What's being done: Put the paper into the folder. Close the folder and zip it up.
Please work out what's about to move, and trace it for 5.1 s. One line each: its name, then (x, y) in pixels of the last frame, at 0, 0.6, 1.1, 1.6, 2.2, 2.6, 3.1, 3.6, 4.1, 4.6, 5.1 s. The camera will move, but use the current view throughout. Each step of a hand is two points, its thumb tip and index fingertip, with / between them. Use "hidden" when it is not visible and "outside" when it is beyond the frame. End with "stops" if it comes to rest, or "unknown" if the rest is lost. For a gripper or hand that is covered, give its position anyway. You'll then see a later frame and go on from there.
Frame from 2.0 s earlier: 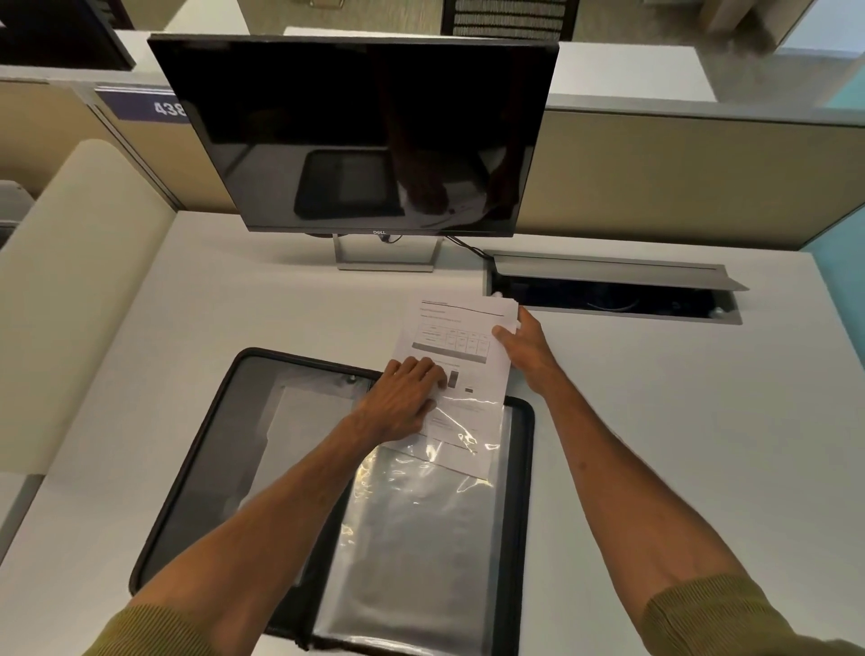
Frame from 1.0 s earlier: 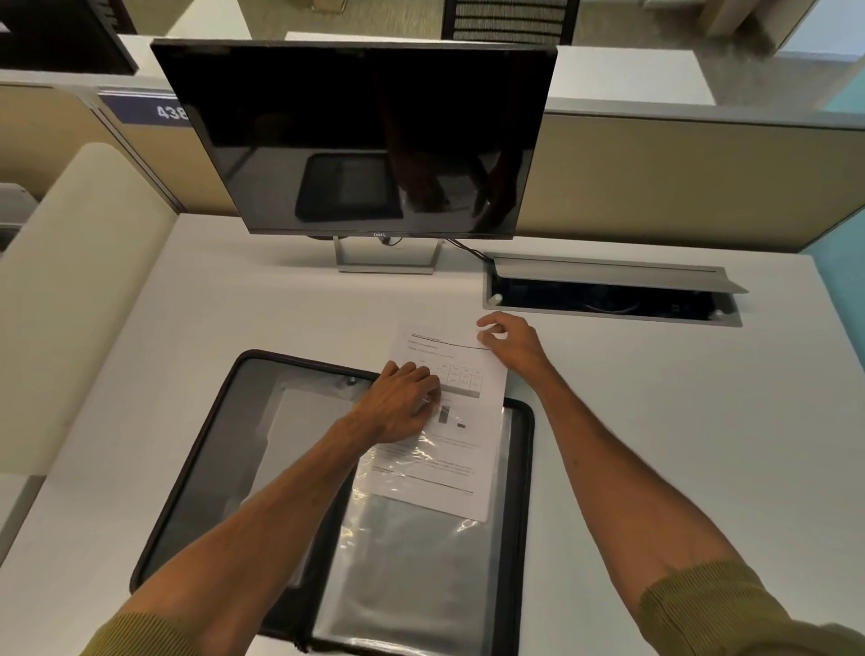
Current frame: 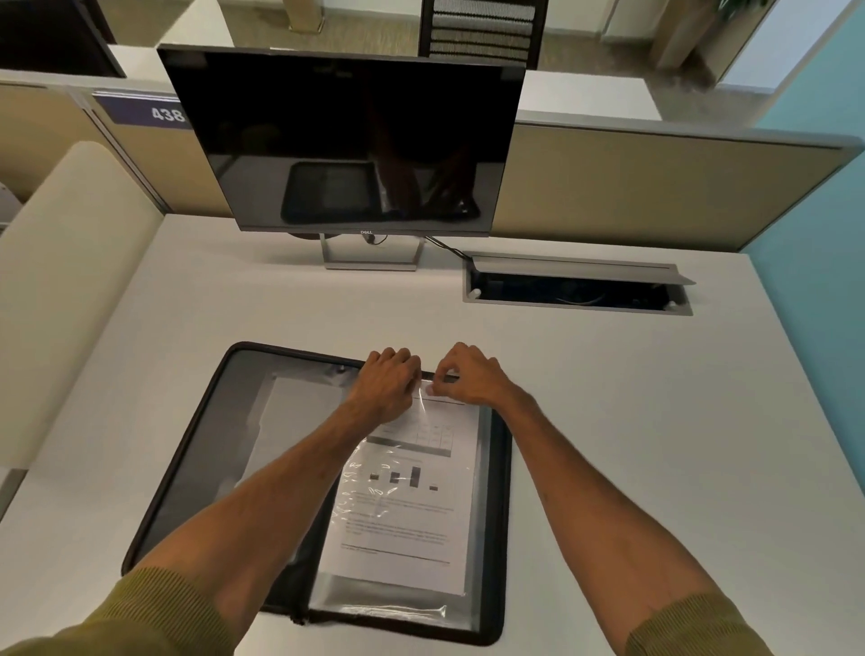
navy zippered document folder: (333, 484) (333, 484) (333, 484) (333, 484) (338, 479) (342, 491) (411, 531) (438, 485) (435, 485) (438, 483) (418, 463)
left hand: (413, 373)/(412, 368) (408, 382)/(407, 376) (389, 400)/(395, 371) (254, 463)/(239, 432) (186, 505)/(161, 475) (152, 461)/(154, 467) (331, 456)/(343, 482) (484, 516)/(482, 461) (442, 543)/(434, 490) (373, 581)/(368, 522) (297, 635)/(319, 583)
right hand: (430, 388)/(440, 385) (442, 394)/(444, 390) (436, 409)/(434, 378) (364, 487)/(351, 443) (314, 525)/(309, 483) (289, 501)/(298, 476) (355, 486)/(354, 464) (522, 499)/(521, 482) (495, 533)/(501, 487) (466, 547)/(487, 493) (447, 516)/(465, 470)

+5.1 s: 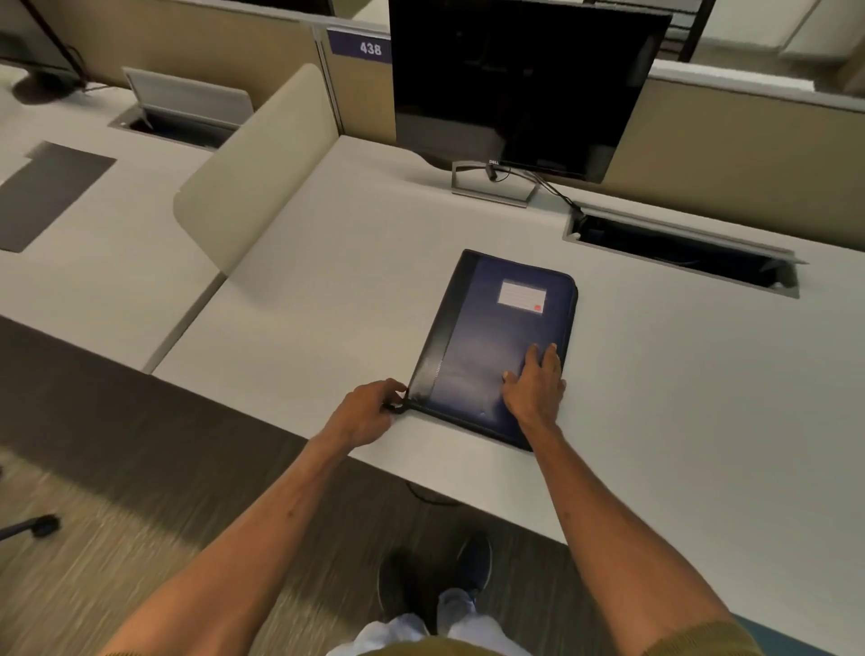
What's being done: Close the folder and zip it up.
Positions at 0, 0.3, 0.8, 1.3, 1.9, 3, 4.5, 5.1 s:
navy zippered document folder: (495, 345) (494, 344) (493, 343) (494, 343) (496, 346) (489, 341) (481, 342) (478, 339)
left hand: (383, 412)/(404, 389) (375, 412)/(394, 401) (384, 412)/(391, 408) (391, 412)/(393, 410) (381, 407)/(385, 407) (391, 405)/(386, 366) (513, 448)/(527, 398) (554, 422)/(528, 373)
right hand: (512, 373)/(535, 347) (468, 389)/(479, 361) (394, 422)/(402, 426) (404, 415)/(407, 417) (424, 414)/(432, 418) (543, 448)/(544, 454) (559, 390)/(563, 393) (555, 382)/(555, 382)

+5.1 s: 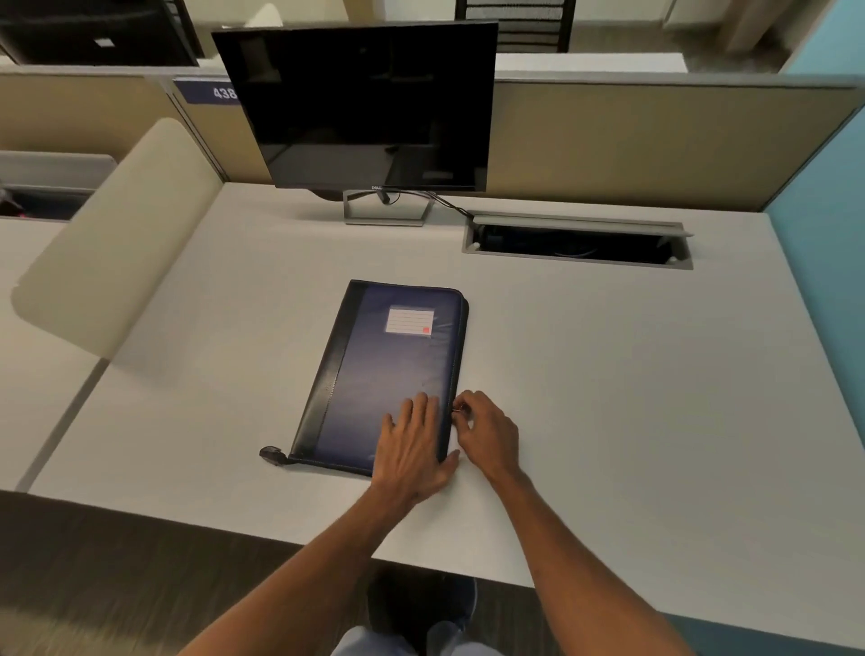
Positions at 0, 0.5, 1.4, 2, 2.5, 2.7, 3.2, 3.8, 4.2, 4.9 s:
navy zippered document folder: (385, 376) (376, 384) (358, 381) (365, 393) (363, 399) (362, 401) (352, 401) (355, 405) (352, 404) (349, 411)
left hand: (464, 454)/(433, 406) (431, 442)/(408, 398) (384, 474)/(382, 414) (466, 404)/(447, 332) (447, 397)/(429, 357) (447, 399)/(426, 360) (438, 389)/(418, 355) (381, 351)/(362, 319) stops
right hand: (459, 411)/(460, 410) (453, 409)/(457, 413) (471, 375)/(474, 376) (479, 370)/(479, 372) (487, 341)/(486, 342) (471, 328)/(470, 330) (438, 315)/(439, 319) (429, 312)/(431, 315) (391, 294)/(391, 298) (384, 288)/(376, 283)

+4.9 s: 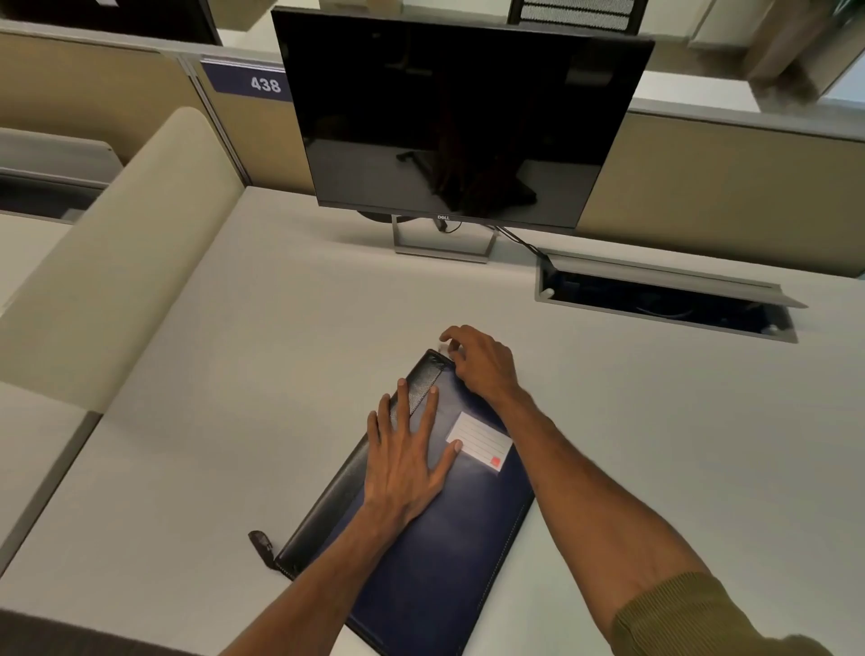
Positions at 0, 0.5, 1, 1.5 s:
navy zippered document folder: (416, 507) (426, 513) (425, 513) (450, 454)
left hand: (456, 437)/(427, 389) (446, 442)/(426, 394) (385, 474)/(368, 458) (398, 456)/(377, 427)
right hand: (458, 348)/(446, 340) (492, 442)/(498, 407) (510, 513)/(536, 509) (512, 442)/(537, 409)

